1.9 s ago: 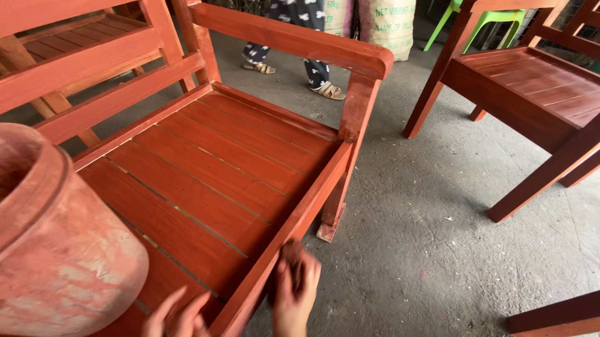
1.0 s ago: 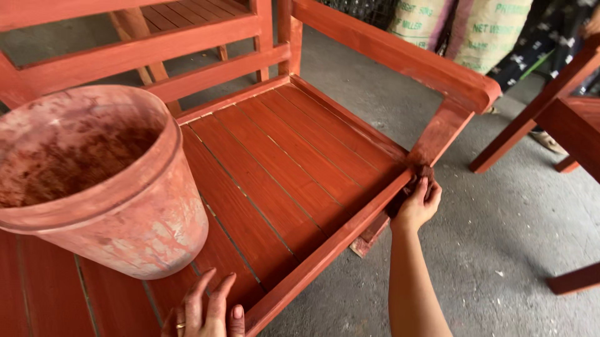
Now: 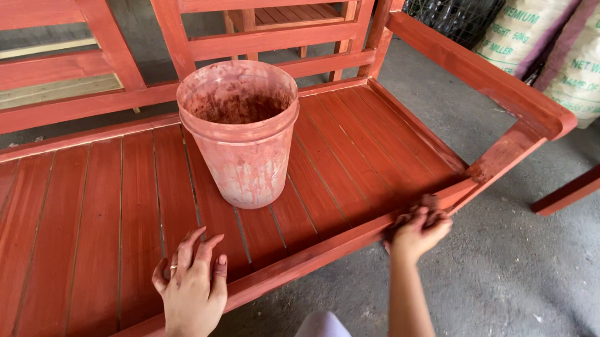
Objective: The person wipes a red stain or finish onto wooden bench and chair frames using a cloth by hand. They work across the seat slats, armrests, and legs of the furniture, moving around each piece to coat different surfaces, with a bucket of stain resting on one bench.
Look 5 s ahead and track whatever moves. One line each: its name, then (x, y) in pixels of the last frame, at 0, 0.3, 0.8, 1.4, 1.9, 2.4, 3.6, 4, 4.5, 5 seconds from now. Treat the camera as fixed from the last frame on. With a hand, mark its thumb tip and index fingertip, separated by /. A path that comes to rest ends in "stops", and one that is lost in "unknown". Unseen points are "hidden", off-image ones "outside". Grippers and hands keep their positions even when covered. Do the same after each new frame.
dark red stained cloth: (412, 215) (466, 192) (318, 249) (75, 315) (326, 223) (104, 336) (158, 312) (273, 249) outside outside
left hand: (220, 258)/(217, 237) (219, 255)/(212, 234) (219, 245)/(221, 230) outside (36, 321)/(38, 294) outside outside outside outside outside
right hand: (422, 206)/(433, 210) (480, 179)/(488, 182) (315, 248)/(336, 240) outside (317, 264)/(306, 266) outside outside (264, 290)/(255, 289) outside outside

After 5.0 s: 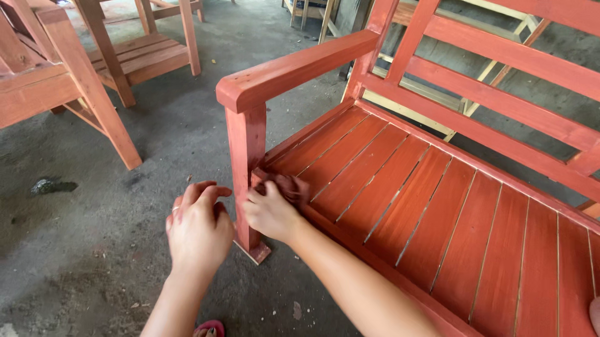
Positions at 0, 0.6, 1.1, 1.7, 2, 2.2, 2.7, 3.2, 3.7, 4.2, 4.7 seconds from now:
dark red stained cloth: (286, 189) (360, 247) (356, 250) (371, 263) (294, 196) (282, 185) (281, 202) (273, 211) (274, 211) (269, 209) (274, 212)
left hand: (219, 208)/(226, 193) (246, 212)/(240, 179) (266, 211)/(258, 174) (263, 208)/(256, 170) (232, 208)/(225, 180) (239, 207)/(231, 181) (223, 205)/(214, 183) (235, 208)/(224, 184) (242, 210)/(232, 187) (242, 212)/(233, 188) (252, 212)/(244, 188)
right hand: (254, 221)/(257, 219) (322, 272)/(317, 260) (326, 259)/(319, 241) (332, 257)/(328, 243) (258, 201)/(258, 190) (249, 204)/(246, 188) (250, 222)/(247, 212) (242, 240)/(240, 232) (237, 244)/(235, 233) (236, 243)/(232, 230) (237, 240)/(233, 225)

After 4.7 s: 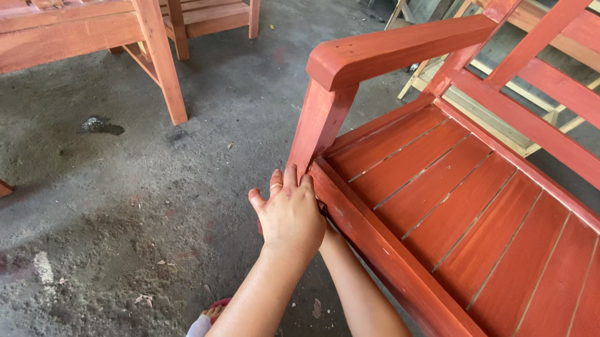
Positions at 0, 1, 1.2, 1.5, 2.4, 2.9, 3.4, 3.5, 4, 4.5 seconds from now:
dark red stained cloth: (322, 209) (336, 216) (337, 225) (337, 237) (334, 252) (308, 194) (318, 190) (316, 200) (343, 188) (442, 319)
left hand: (306, 207)/(301, 178) (310, 207)/(307, 180) (299, 210)/(297, 183) (294, 209)/(291, 182) (300, 210)/(297, 182) (286, 225)/(280, 186) (285, 211)/(285, 182) (288, 202)/(289, 177) (291, 201)/(291, 177) (363, 225)/(384, 208)
right hand: (278, 230)/(277, 213) (295, 247)/(292, 224) (285, 222)/(283, 202) (303, 260)/(296, 235) (318, 285)/(311, 270) (271, 230)/(265, 209) (276, 234)/(272, 205) (286, 238)/(280, 205) (315, 221)/(312, 204) outside

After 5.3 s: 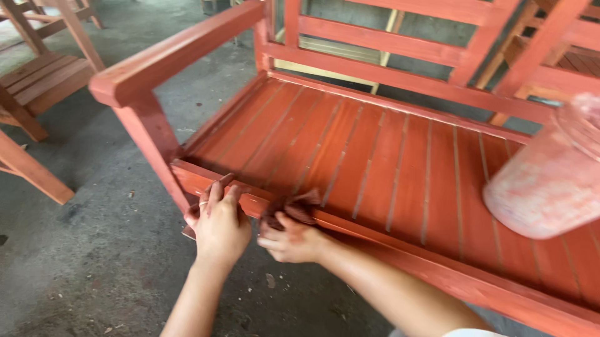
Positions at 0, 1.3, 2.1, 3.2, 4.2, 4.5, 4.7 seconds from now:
dark red stained cloth: (291, 210) (215, 197) (444, 306) outside outside outside outside
left hand: (236, 212)/(245, 191) (199, 206)/(202, 182) (281, 220)/(298, 205) (439, 272)/(465, 261) outside outside outside
right hand: (279, 250)/(272, 242) (204, 200)/(194, 187) (433, 327)/(415, 314) outside outside outside outside

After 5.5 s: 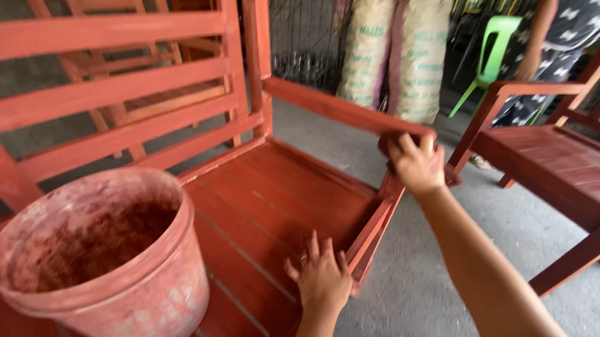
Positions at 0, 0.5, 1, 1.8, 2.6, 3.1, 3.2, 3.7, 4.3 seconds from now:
dark red stained cloth: (405, 148) (398, 154) (403, 164) (385, 200) (407, 151) (396, 233) (400, 238) (388, 187) (379, 240)
left hand: (339, 253)/(325, 239) (342, 256)/(330, 242) (327, 232)/(322, 210) (339, 228)/(338, 206) (344, 231)/(342, 207) (350, 232)/(350, 209) (353, 230)/(352, 205) (368, 227)/(367, 204) (352, 220)/(354, 196)
right hand: (396, 159)/(385, 142) (401, 172)/(394, 157) (404, 179)/(400, 167) (389, 221)/(375, 197) (406, 168)/(398, 147) (384, 224)/(374, 209) (385, 220)/(379, 205) (393, 205)/(379, 184) (380, 241)/(370, 224)

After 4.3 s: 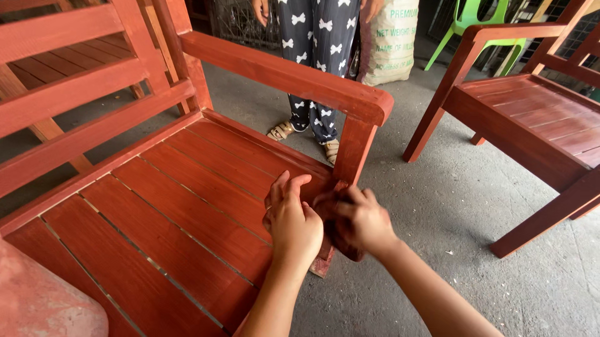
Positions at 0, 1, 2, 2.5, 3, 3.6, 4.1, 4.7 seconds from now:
dark red stained cloth: (339, 220) (341, 230) (339, 248) (330, 276) (313, 275) (332, 234) (346, 235) (337, 229)
left hand: (303, 205)/(305, 176) (328, 317)/(329, 312) (303, 289)/(305, 272) (294, 287)/(285, 274) (288, 275)/(273, 271) (312, 225)/(314, 222) (319, 225)/(311, 221) (322, 222)/(315, 214)
right hand: (341, 221)/(330, 204) (329, 259)/(320, 255) (309, 260)/(306, 256) (298, 292)/(293, 284) (287, 273)/(280, 264) (369, 210)/(360, 202) (381, 203)/(375, 199) (361, 206)/(356, 204)

